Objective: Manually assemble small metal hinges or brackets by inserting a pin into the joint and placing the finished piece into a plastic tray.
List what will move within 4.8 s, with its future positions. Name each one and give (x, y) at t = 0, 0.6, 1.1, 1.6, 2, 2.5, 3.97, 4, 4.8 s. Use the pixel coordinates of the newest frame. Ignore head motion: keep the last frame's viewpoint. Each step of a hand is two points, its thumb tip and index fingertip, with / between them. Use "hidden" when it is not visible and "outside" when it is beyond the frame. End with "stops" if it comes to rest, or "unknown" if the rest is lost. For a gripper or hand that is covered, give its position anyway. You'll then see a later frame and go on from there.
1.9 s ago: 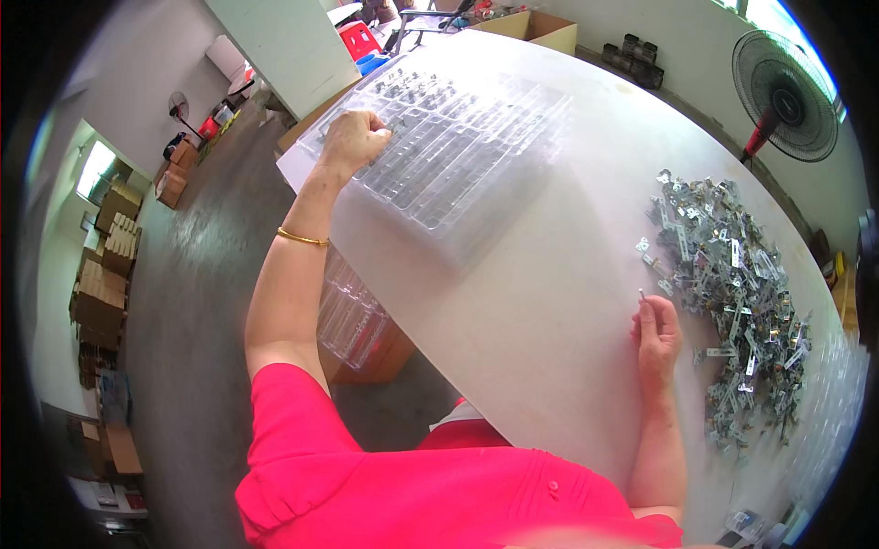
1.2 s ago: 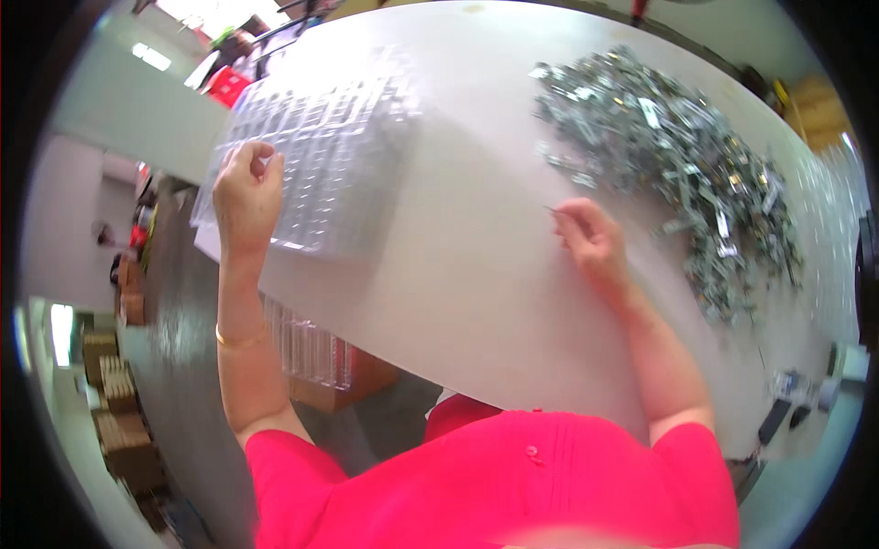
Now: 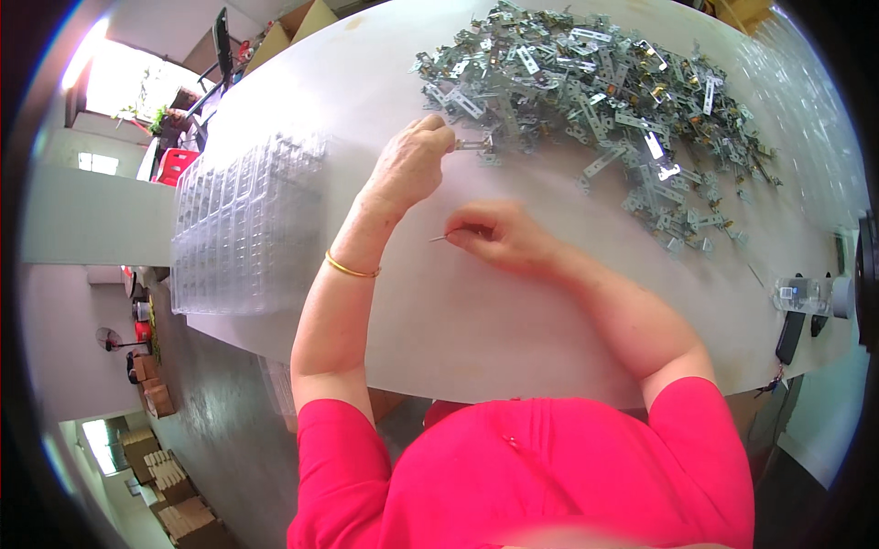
thin metal pin: (439, 239) (438, 256) (443, 234) (451, 210) (464, 182) (461, 192) stops
silver metal hinge bracket: (470, 143) (448, 172) (425, 189) (421, 189) (438, 187) (445, 194) (435, 196) (435, 196) (453, 214)
left hand: (441, 146)/(447, 146) (421, 191)/(425, 189) (398, 194)/(409, 196) (422, 190)/(412, 178) (431, 180)/(443, 183) (436, 191)/(447, 192) (420, 193)/(425, 193) (421, 194)/(425, 193) (447, 212)/(444, 208)
right hand: (456, 239)/(453, 234) (458, 254)/(450, 253) (458, 237)/(454, 238) (462, 216)/(459, 218) (476, 192)/(468, 194) (471, 201)/(468, 201) (465, 206)/(471, 211) (465, 206)/(471, 211) (471, 200)/(460, 206)

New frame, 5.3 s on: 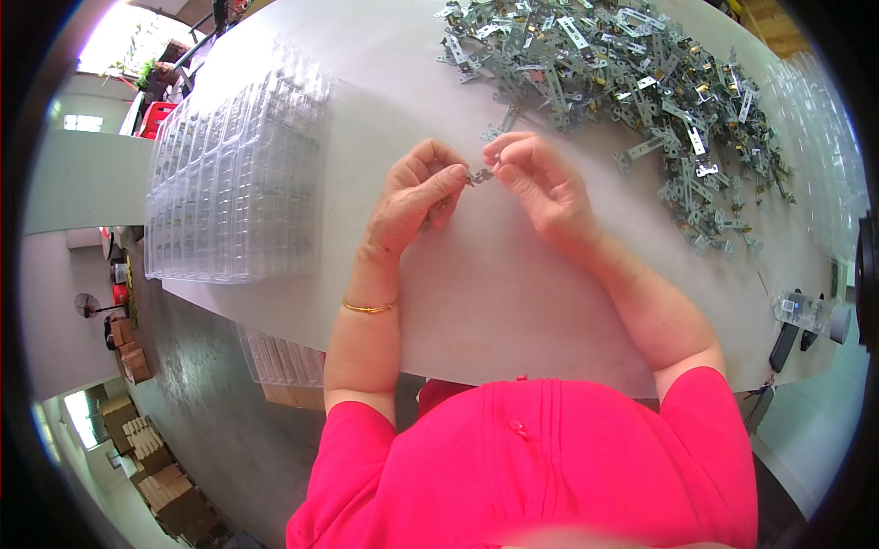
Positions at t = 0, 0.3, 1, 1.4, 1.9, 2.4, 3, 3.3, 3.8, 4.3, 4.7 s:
thin metal pin: (497, 161) (483, 176) (502, 152) (485, 159) (484, 158) (491, 170) (478, 138) (464, 138) (467, 145) (457, 151) (481, 134)
silver metal hinge bracket: (472, 178) (470, 180) (448, 149) (462, 155) (466, 156) (484, 172) (444, 139) (435, 138) (449, 147) (469, 167) (480, 182)
left hand: (463, 166)/(460, 172) (459, 162)/(469, 172) (431, 145)/(452, 130) (449, 152)/(474, 162) (457, 158)/(473, 166) (485, 182)/(482, 180) (431, 142)/(455, 157) (418, 141)/(445, 150) (431, 148)/(454, 158) (458, 171)/(459, 173) (480, 186)/(471, 184)
right hand: (503, 170)/(503, 166) (493, 187)/(492, 182) (513, 145)/(506, 148) (494, 171)/(493, 173) (494, 172)/(496, 167) (498, 180)/(499, 174) (487, 148)/(488, 154) (472, 153)/(474, 156) (477, 154)/(478, 159) (482, 158)/(466, 158) (481, 150)/(476, 144)

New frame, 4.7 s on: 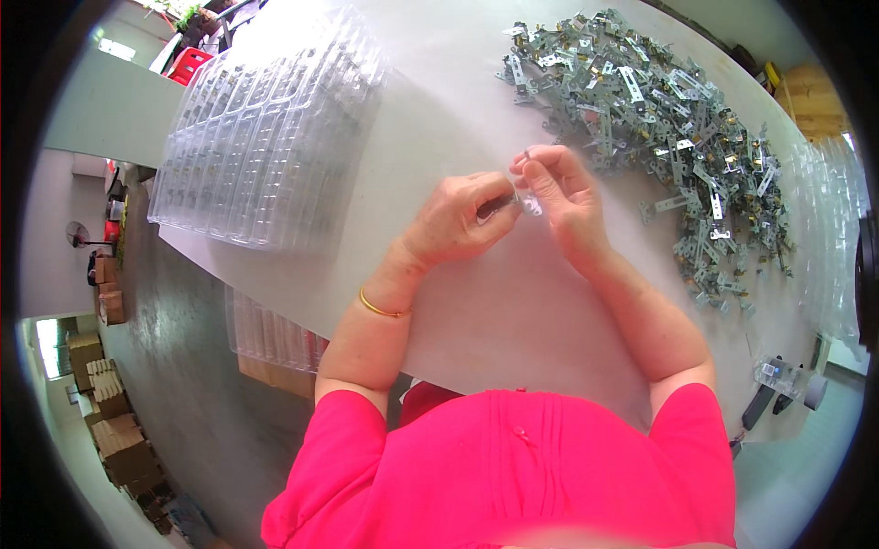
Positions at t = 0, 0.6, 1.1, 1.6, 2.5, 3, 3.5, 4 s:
thin metal pin: (526, 156) (522, 149) (520, 147) (521, 147) (524, 147) (520, 148) (516, 149) (490, 180)
silver metal hinge bracket: (514, 202) (513, 171) (500, 145) (505, 143) (496, 153) (509, 162) (482, 139) (470, 153)
left hand: (513, 205)/(505, 202) (509, 189)/(504, 175) (494, 176)/(502, 140) (501, 182)/(503, 139) (478, 176)/(497, 150) (493, 187)/(497, 158) (474, 157)/(470, 149) (447, 139)/(447, 135)
right hand: (522, 171)/(518, 164) (526, 161)/(522, 159) (529, 160)/(526, 157) (511, 183)/(511, 176) (528, 159)/(522, 158) (536, 153)/(529, 151) (527, 161)/(523, 157) (501, 190)/(498, 190)

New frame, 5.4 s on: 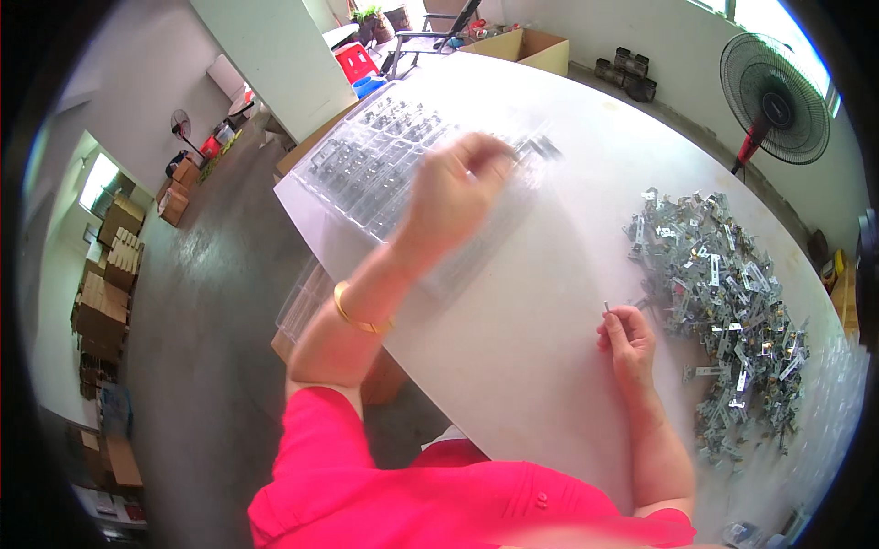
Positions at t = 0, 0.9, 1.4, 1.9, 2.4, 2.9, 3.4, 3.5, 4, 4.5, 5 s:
thin metal pin: (607, 307) (597, 313) (569, 318) (537, 350) stops
left hand: (510, 163)/(508, 156) (433, 113)/(425, 113) (499, 109)/(491, 103) (650, 266)/(649, 261) (677, 258)/(679, 255) (684, 276)/(687, 271) (688, 281)/(690, 280) (689, 279)/(691, 283) (693, 267)/(700, 269) (687, 277)/(695, 283) (684, 268)/(694, 266)
right hand: (609, 315)/(606, 315) (600, 321)/(598, 321) (577, 329)/(576, 326) (551, 358)/(552, 355) (548, 353)/(551, 350) stops

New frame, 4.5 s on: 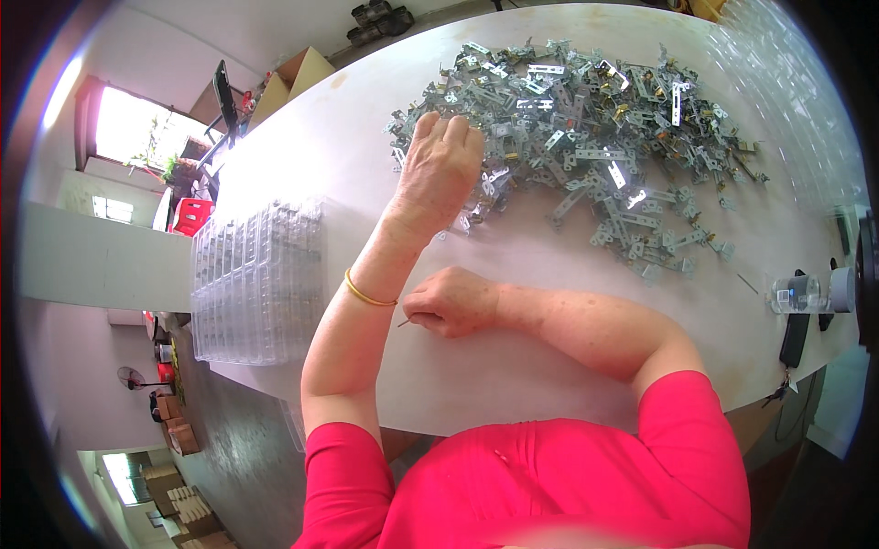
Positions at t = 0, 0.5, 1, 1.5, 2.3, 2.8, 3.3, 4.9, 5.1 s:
thin metal pin: (404, 323) (404, 323) (405, 321) (403, 291) (416, 239) stops
silver metal hinge bracket: hidden hidden (440, 141) (349, 185) (401, 247) stops
left hand: (462, 155)/(471, 152) (445, 154)/(449, 143) (437, 152)/(431, 133) (337, 186)/(352, 185) (391, 243)/(399, 251) (394, 244)/(399, 251) (399, 244)/(400, 252) (385, 246)/(393, 254) (386, 246)/(393, 252)
right hand: (419, 320)/(425, 315) (419, 320)/(424, 315) (420, 318)/(423, 315) (417, 293)/(416, 290) (423, 247)/(425, 249) stops

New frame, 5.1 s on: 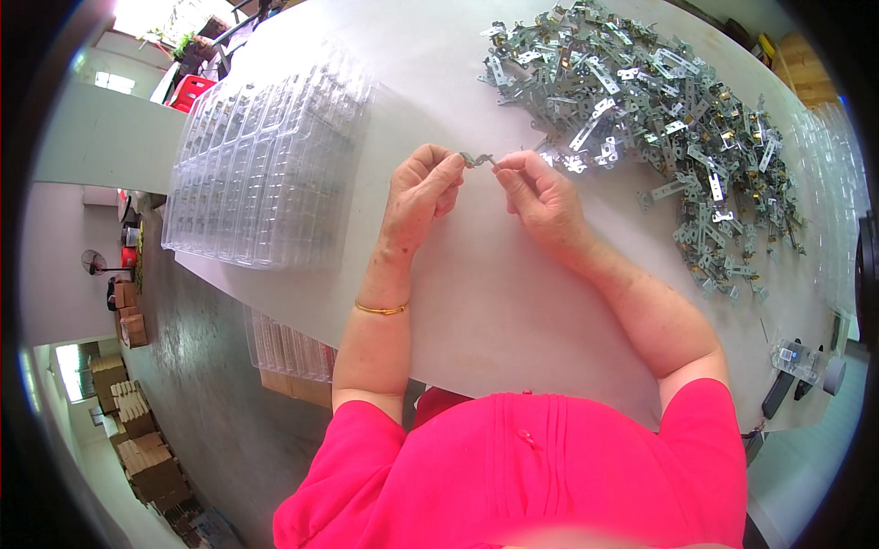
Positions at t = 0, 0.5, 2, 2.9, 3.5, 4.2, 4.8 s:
thin metal pin: (493, 162) (485, 163) (518, 152) (491, 170) (488, 165) (497, 159) (491, 167)
silver metal hinge bracket: (470, 161) (478, 174) (473, 167) (479, 167) (483, 177) (461, 159) (465, 162)
left hand: (455, 155)/(458, 165) (468, 172)/(463, 181) (454, 165)/(482, 145) (468, 165)/(473, 185) (481, 177)/(479, 189) (448, 155)/(455, 180) (453, 160)/(458, 184)
right hand: (499, 175)/(498, 175) (505, 177)/(490, 173) (523, 159)/(513, 158) (496, 180)/(497, 184) (497, 181)/(498, 174) (502, 174)/(504, 181) (497, 181)/(500, 187)

